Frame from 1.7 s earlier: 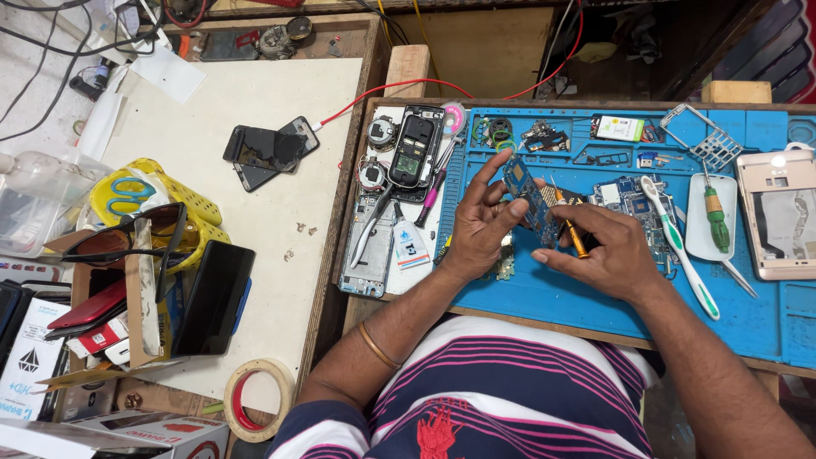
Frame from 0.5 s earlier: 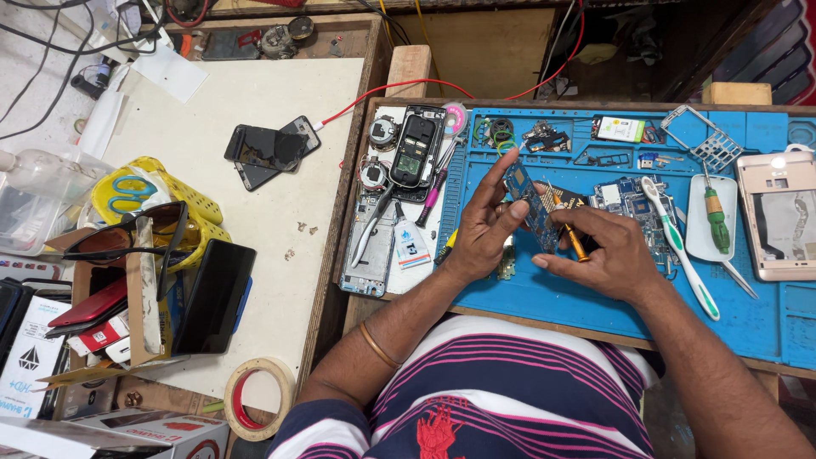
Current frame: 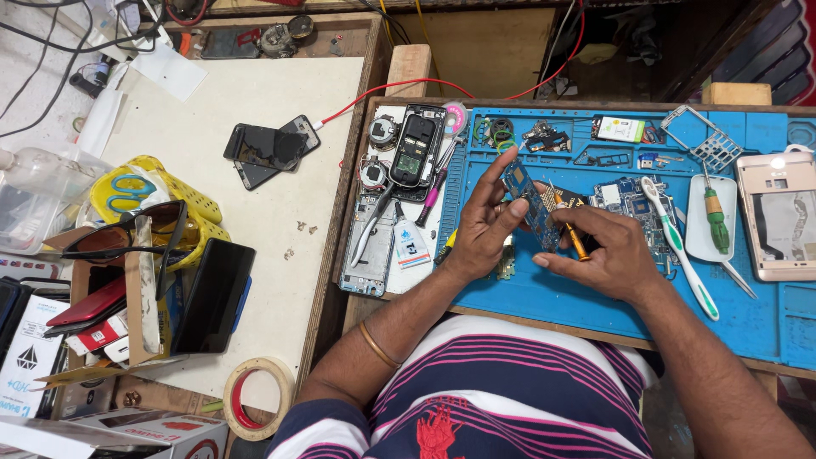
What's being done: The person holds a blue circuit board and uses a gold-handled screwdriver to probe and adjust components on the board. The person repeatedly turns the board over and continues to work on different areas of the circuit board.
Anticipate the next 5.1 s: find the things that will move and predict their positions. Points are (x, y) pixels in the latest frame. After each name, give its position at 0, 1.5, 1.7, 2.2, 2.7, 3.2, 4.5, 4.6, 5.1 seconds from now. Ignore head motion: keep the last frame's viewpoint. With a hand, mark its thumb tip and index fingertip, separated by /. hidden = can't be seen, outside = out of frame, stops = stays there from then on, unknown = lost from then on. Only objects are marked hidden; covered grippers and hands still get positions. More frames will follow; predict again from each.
blue circuit board: (530, 204) (532, 202) (532, 202) (530, 203) (530, 204) (527, 208) (533, 178) (535, 181) (547, 191)
gold-handled screwdriver: (567, 224) (570, 225) (570, 224) (569, 224) (569, 222) (565, 226) (638, 222) (620, 225) (589, 226)
left hand: (519, 206)/(510, 151) (522, 206)/(507, 149) (520, 206)/(507, 150) (521, 206)/(510, 151) (521, 205)/(512, 154) (524, 209)/(511, 153) (526, 202)/(515, 158) (527, 203)/(516, 158) (540, 219)/(534, 171)
right hand: (540, 265)/(553, 218) (540, 264)/(554, 218) (539, 264)/(553, 218) (539, 264)/(554, 218) (541, 261)/(555, 217) (538, 267)/(551, 216) (615, 211)/(604, 193) (603, 220)/(594, 201) (579, 224)/(573, 203)

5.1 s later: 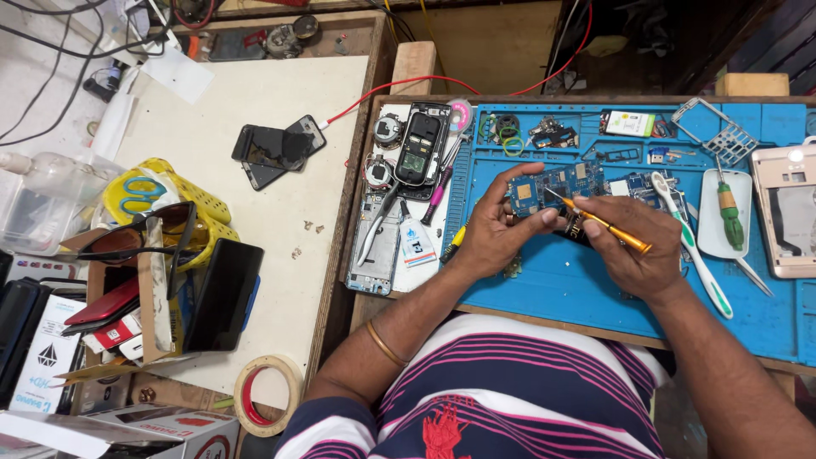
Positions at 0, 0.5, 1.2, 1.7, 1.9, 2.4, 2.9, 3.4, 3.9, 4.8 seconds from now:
blue circuit board: (555, 187) (556, 190) (555, 187) (556, 191) (550, 185) (549, 190) (521, 185) (515, 211) (521, 212) (532, 205)
gold-handled screwdriver: (598, 222) (601, 227) (598, 222) (599, 223) (599, 224) (599, 224) (608, 218) (591, 228) (583, 234) (589, 221)
left hand: (548, 216)/(541, 167) (552, 217)/(543, 168) (551, 216)/(543, 168) (554, 219)/(544, 169) (546, 206)/(534, 159) (546, 207)/(539, 161) (494, 171)/(515, 148) (495, 169)/(542, 155) (503, 178)/(535, 155) (513, 181)/(542, 161)
right hand: (588, 220)/(582, 199) (588, 223)/(580, 208) (589, 220)/(579, 201) (587, 222)/(577, 203) (587, 223)/(575, 207) (587, 223)/(575, 205) (596, 216)/(588, 198) (576, 228)/(575, 206) (565, 235)/(561, 216) (575, 222)/(570, 202)

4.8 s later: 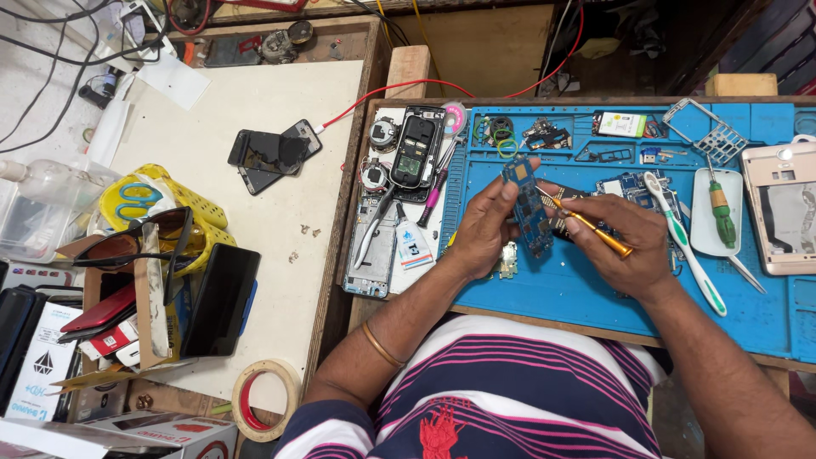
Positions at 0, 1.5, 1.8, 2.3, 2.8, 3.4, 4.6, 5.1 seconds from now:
blue circuit board: (528, 207) (525, 189) (526, 190) (528, 188) (535, 187) (551, 191) (552, 201) (552, 203)
gold-handled screwdriver: (584, 222) (583, 224) (584, 224) (588, 223) (601, 212) (623, 199) (617, 201) (613, 203)
left hand: (508, 183)/(537, 163) (503, 181)/(511, 195) (504, 181)/(511, 197) (505, 181)/(515, 188) (510, 185)/(515, 187) (528, 201)/(532, 196) (514, 188)/(525, 193) (516, 192)/(528, 192)
right hand: (570, 223)/(565, 203) (561, 223)/(555, 229) (559, 225)/(554, 230) (563, 221)/(559, 226) (580, 206)/(574, 211) (605, 188)/(597, 196) (602, 197)/(595, 200) (597, 202)/(590, 202)

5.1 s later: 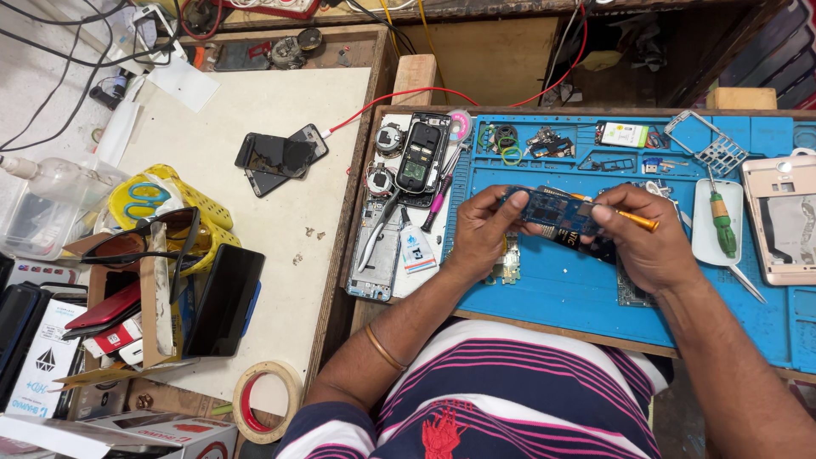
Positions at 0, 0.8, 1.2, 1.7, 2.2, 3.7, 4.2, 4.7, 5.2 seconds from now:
blue circuit board: (555, 210) (554, 197) (569, 201) (565, 204) (574, 210) (551, 202) (545, 199) (545, 198) (551, 202)
gold-handled screwdriver: (615, 212) (616, 211) (636, 204) (628, 207) (619, 203) (607, 216) (596, 216) stops
left hand: (519, 199)/(530, 200) (512, 192)/(522, 192) (531, 208)/(537, 200) (529, 205)/(536, 207) (538, 213)/(544, 211) (534, 209)/(539, 201) (526, 202)/(533, 192) (526, 200)/(532, 192) (530, 206)/(538, 196)
right hand: (599, 210)/(592, 210) (595, 213)/(593, 215) (622, 194)/(615, 203) (610, 198)/(604, 209) (600, 206)/(599, 208) (581, 225)/(579, 220) (579, 231)/(571, 219) (583, 229)/(571, 217) (577, 233)/(575, 223)

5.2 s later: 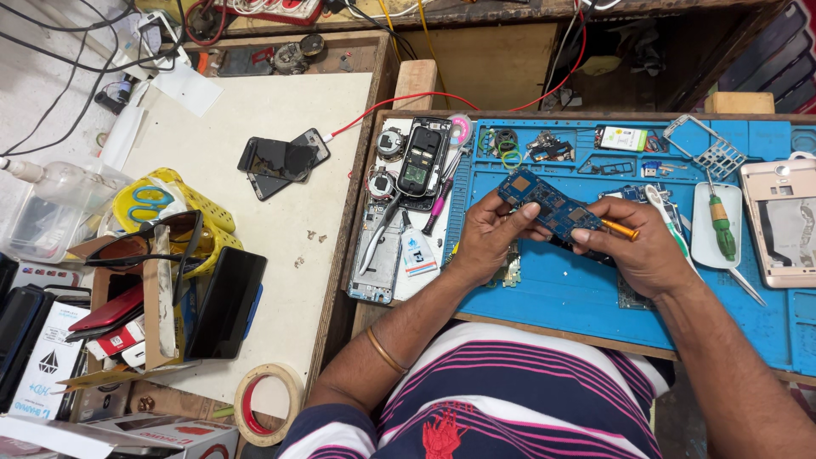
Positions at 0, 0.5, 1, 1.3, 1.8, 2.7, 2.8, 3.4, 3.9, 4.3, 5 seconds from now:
blue circuit board: (551, 205) (552, 208) (543, 203) (540, 200) (539, 207) (544, 216) (544, 216) (558, 195) (553, 197) (529, 197) (527, 194)
gold-handled screwdriver: (599, 221) (596, 222) (594, 223) (593, 223) (578, 233) (565, 247) (569, 246) (582, 237) (595, 228) (603, 219) (579, 243)
left hand: (531, 209)/(538, 200) (535, 212)/(542, 205) (526, 204)/(533, 198) (522, 202)/(530, 195) (526, 206)/(539, 197) (539, 218)/(535, 233) (540, 215)/(538, 232) (540, 221)/(548, 219) (540, 220)/(541, 217) (519, 200)/(523, 184) (519, 206)/(506, 183)
right hand: (578, 236)/(575, 227) (571, 235)/(572, 233) (574, 234)/(567, 229) (575, 235)/(568, 230) (558, 252)/(566, 253) (548, 266)/(567, 274) (551, 263)/(562, 271) (566, 238)/(560, 251) (576, 231)/(569, 238) (586, 221)/(582, 191) (564, 241)/(557, 224)

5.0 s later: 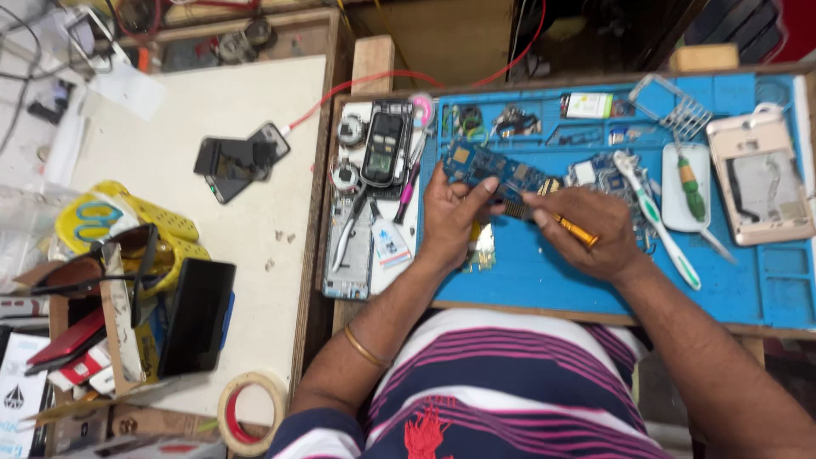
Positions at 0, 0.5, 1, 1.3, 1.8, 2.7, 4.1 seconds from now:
blue circuit board: (500, 171) (497, 180) (501, 183) stops
gold-handled screwdriver: (553, 217) (561, 215) (565, 208) (567, 204) (558, 216) (553, 220) (566, 207)
left hand: (492, 183)/(477, 161) (512, 205)/(487, 155) (518, 207)/(492, 158) (519, 208)/(497, 164) (521, 209)/(501, 166) (517, 206)/(496, 163) (519, 212)/(508, 161)
right hand: (539, 215)/(530, 199) (546, 214)/(537, 199) (551, 207)/(542, 189) (553, 204)/(543, 187) (544, 214)/(538, 199) (539, 217)/(533, 205) (550, 207)/(549, 192)

